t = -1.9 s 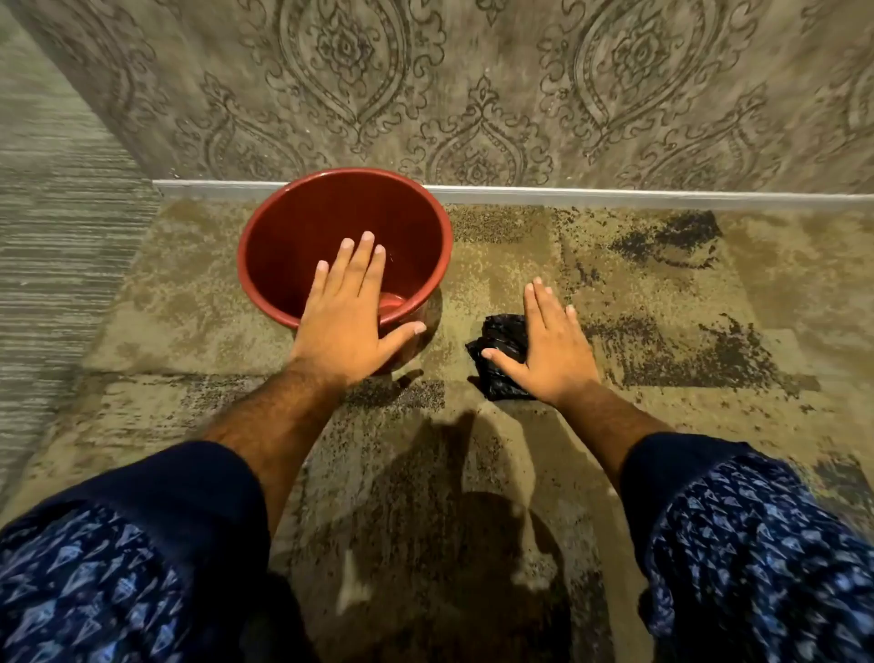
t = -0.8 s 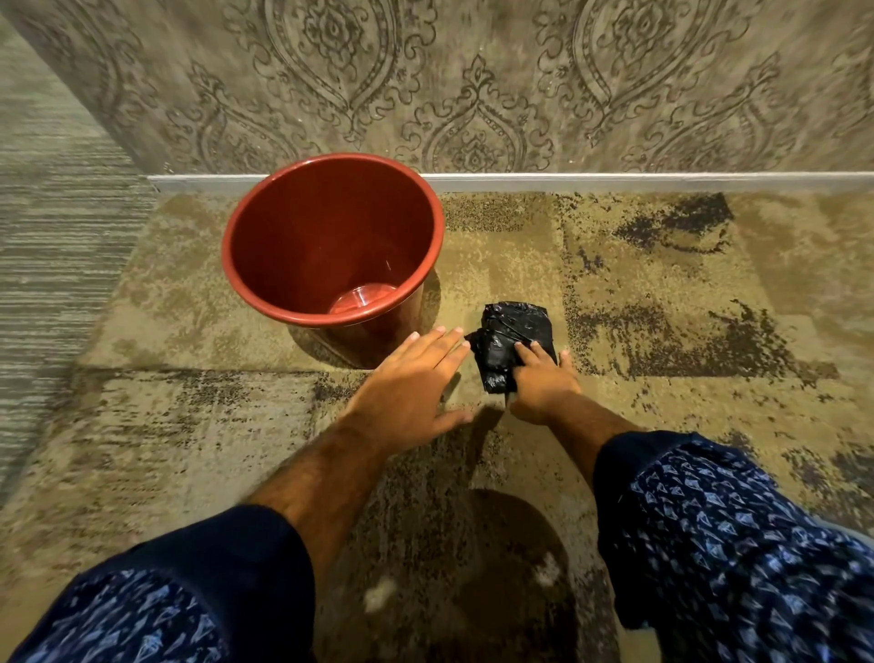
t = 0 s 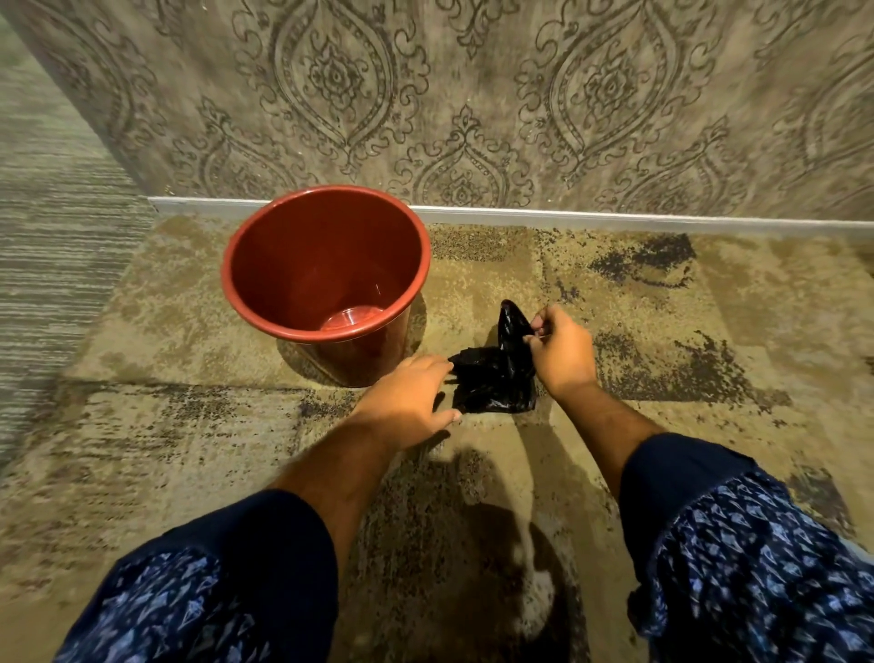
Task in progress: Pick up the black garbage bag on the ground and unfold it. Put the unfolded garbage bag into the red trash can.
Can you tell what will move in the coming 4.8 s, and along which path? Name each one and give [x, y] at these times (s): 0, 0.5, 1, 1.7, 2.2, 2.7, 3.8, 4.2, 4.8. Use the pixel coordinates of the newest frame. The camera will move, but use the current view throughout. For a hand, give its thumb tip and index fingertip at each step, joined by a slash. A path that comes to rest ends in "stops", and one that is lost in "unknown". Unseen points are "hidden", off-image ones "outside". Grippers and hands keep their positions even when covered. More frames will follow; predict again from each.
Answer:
black garbage bag: [505, 353] [521, 291] [568, 318] [550, 314] [559, 296] [536, 319] [570, 262] [446, 218] [412, 106]
left hand: [460, 406]/[450, 352] [489, 343]/[462, 303] [512, 312]/[462, 232] [448, 244]/[456, 242] [464, 287]/[449, 288] [473, 301]/[471, 295] [461, 218]/[479, 194] [392, 145]/[389, 137] [314, 91]/[311, 36]
right hand: [533, 340]/[533, 327] [560, 281]/[557, 294] [583, 256]/[561, 262] [616, 391]/[606, 383] [682, 307]/[665, 277] [686, 264]/[674, 280] [607, 208]/[607, 225] [495, 201]/[522, 149] outside

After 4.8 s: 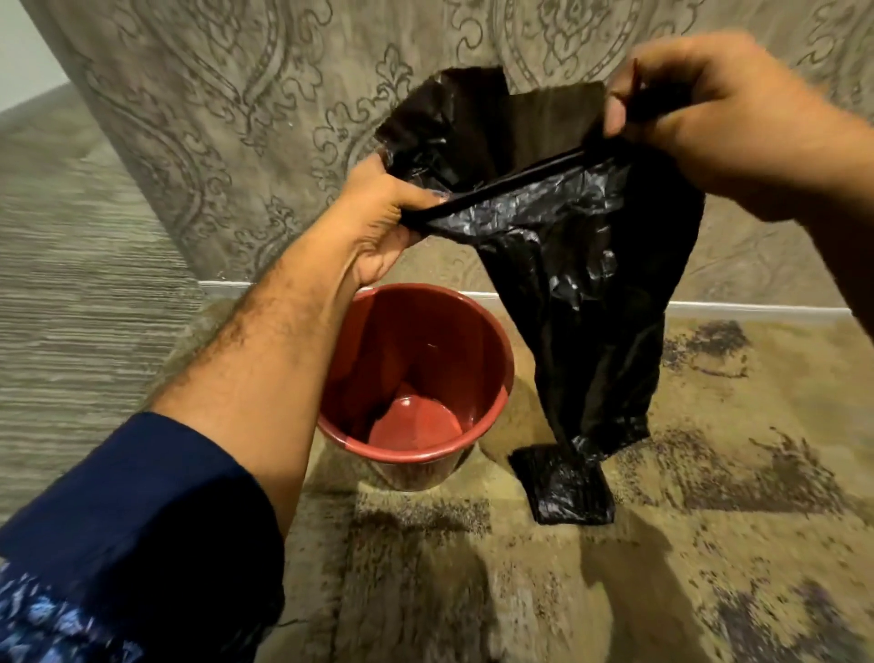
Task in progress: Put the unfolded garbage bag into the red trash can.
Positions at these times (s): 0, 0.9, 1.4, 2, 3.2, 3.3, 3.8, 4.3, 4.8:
black garbage bag: [567, 246] [398, 194] [417, 357] [412, 354] [416, 354] [421, 355] [410, 355] [408, 361] [407, 373]
left hand: [435, 217]/[428, 165] [299, 160]/[290, 106] [332, 307]/[341, 296] [386, 287]/[383, 274] [332, 299]/[340, 295] [345, 318]/[347, 306] [324, 366]/[333, 355] [318, 409]/[331, 386] [310, 446]/[318, 457]
right hand: [626, 129]/[599, 127] [488, 204]/[484, 113] [489, 340]/[500, 345] [472, 350]/[475, 337] [487, 308]/[475, 299] [491, 315]/[479, 315] [498, 326]/[479, 334] [520, 392]/[503, 316] [514, 422]/[514, 369]

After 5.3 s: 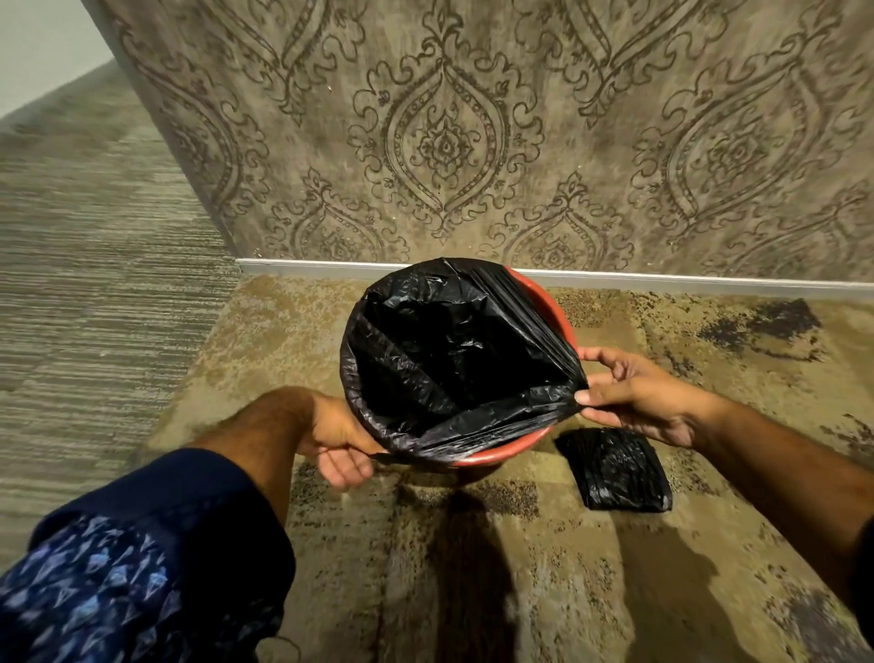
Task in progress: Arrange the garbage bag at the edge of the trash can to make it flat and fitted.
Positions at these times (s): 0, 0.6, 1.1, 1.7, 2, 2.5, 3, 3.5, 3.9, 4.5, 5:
red plastic trash can: [462, 403] [462, 403] [462, 403] [462, 403] [462, 403] [462, 403] [462, 403] [462, 403] [462, 403] [462, 403] [460, 380]
left hand: [381, 449]/[373, 468] [407, 463]/[402, 473] [344, 312]/[357, 310] [379, 287]/[379, 297] [369, 299]/[372, 307] [374, 300]/[375, 303] [346, 357]/[365, 356] [361, 442]/[379, 452] [351, 418]/[361, 419] [357, 345]/[371, 347] [369, 337]/[377, 337]
right hand: [579, 404]/[563, 357] [593, 415]/[571, 370] [587, 330]/[577, 328] [545, 284]/[550, 283] [540, 291]/[532, 284] [513, 272]/[504, 294] [583, 323]/[567, 325] [564, 419]/[553, 398] [571, 414]/[559, 396] [557, 335]/[565, 339] [557, 396]/[546, 385]

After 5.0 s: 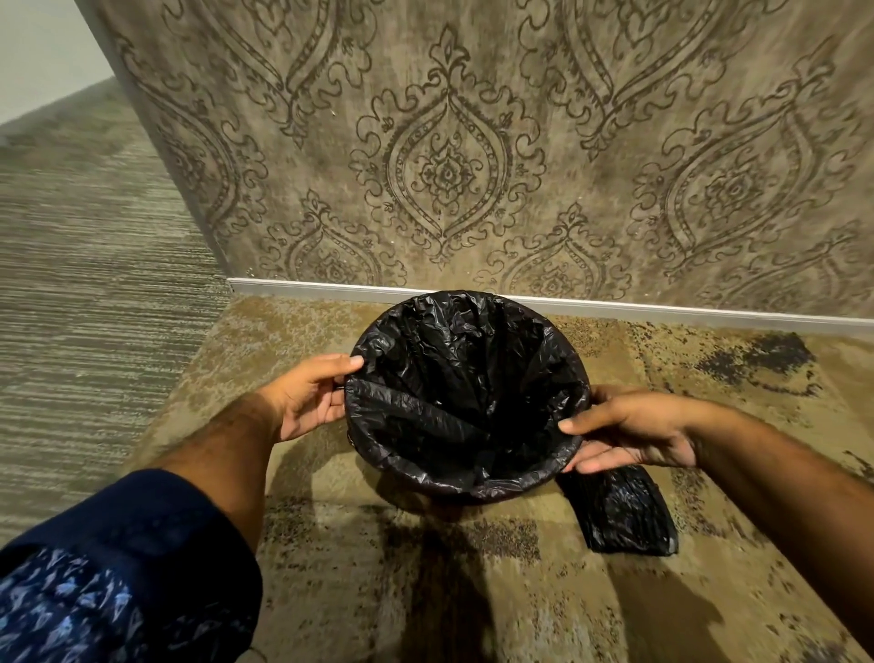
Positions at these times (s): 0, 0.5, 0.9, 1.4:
black garbage bag: [467, 395] [477, 360] [481, 296] [481, 277]
red plastic trash can: [464, 417] [474, 382] [478, 324] [473, 327]
left hand: [366, 366]/[374, 366] [370, 318]/[380, 326] [355, 322]/[359, 332] [371, 345]/[372, 345]
right hand: [564, 434]/[551, 420] [570, 396]/[579, 373] [546, 340]/[548, 335] [536, 306]/[537, 305]

